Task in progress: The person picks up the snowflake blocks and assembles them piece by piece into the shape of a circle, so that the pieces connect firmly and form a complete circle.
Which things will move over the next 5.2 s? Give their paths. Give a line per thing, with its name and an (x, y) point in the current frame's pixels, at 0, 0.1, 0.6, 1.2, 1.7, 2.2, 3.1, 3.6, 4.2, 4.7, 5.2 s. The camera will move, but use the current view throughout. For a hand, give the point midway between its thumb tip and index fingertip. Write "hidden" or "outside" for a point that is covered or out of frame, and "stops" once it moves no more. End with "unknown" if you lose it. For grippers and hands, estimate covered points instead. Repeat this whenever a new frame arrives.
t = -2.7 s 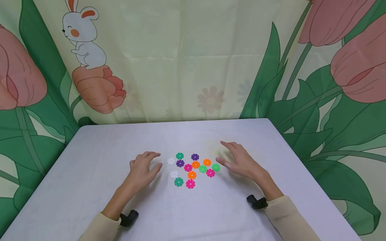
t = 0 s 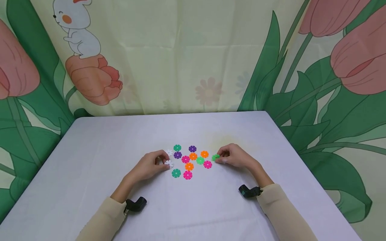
white snowflake block: (169, 164) (169, 163) (166, 159) (176, 157) (179, 159) (183, 162) stops
light green snowflake block: (216, 157) (215, 157) (214, 155) (206, 157) (197, 162) (193, 164) (191, 165) stops
left hand: (171, 165) (170, 165) (170, 163) (177, 162) (181, 164) (184, 167) (186, 170) stops
right hand: (219, 161) (218, 160) (219, 159) (209, 160) (201, 167) (197, 169) (196, 170) stops

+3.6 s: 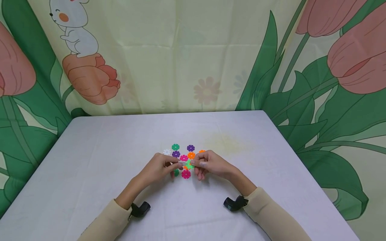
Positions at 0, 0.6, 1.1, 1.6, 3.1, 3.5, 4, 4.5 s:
white snowflake block: (183, 163) (183, 164) (183, 164) (183, 164) (177, 156) stops
light green snowflake block: (189, 165) (189, 165) (189, 166) (188, 166) (183, 159) stops
right hand: (194, 168) (194, 167) (193, 169) (192, 169) (202, 159) (208, 161) (209, 164) (212, 163)

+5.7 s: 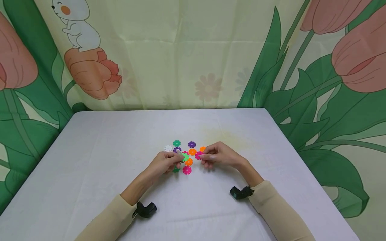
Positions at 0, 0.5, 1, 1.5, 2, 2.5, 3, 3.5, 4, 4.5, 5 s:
pink snowflake block: (199, 155) (193, 157) (191, 157) (191, 157) (190, 157) (190, 159) (189, 160) (189, 157) (188, 155) stops
right hand: (203, 161) (197, 162) (195, 162) (194, 161) (195, 161) (194, 162) (193, 164) (193, 162) (192, 159) (195, 159) (208, 149)

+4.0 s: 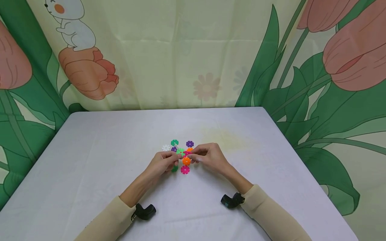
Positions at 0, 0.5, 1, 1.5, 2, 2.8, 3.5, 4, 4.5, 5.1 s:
orange snowflake block: (200, 148) (200, 148) (200, 148) (202, 149) (204, 148) (205, 149) (194, 152) (191, 153) (192, 153) (189, 157)
right hand: (190, 158) (193, 157) (205, 147) (203, 149) (205, 150) (209, 152) (199, 157) (196, 158) stops

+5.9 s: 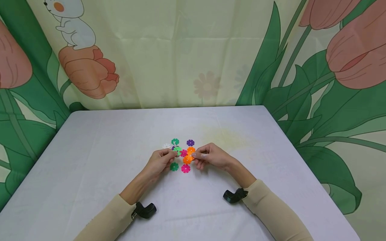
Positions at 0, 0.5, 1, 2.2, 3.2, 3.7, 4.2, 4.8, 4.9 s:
left hand: (178, 156) (179, 156) (180, 155) (179, 155) (186, 160) (183, 158) stops
right hand: (195, 161) (194, 160) (194, 158) (192, 157) (190, 160) (194, 155) (199, 155) (201, 156) (202, 156)

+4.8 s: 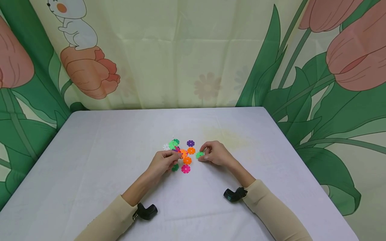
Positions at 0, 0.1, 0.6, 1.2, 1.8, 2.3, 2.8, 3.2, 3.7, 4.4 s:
light green snowflake block: (200, 155) (201, 155) (201, 156) (197, 153) (191, 152) (191, 154) stops
right hand: (201, 157) (202, 157) (204, 159) (199, 157) (195, 156) (194, 158) stops

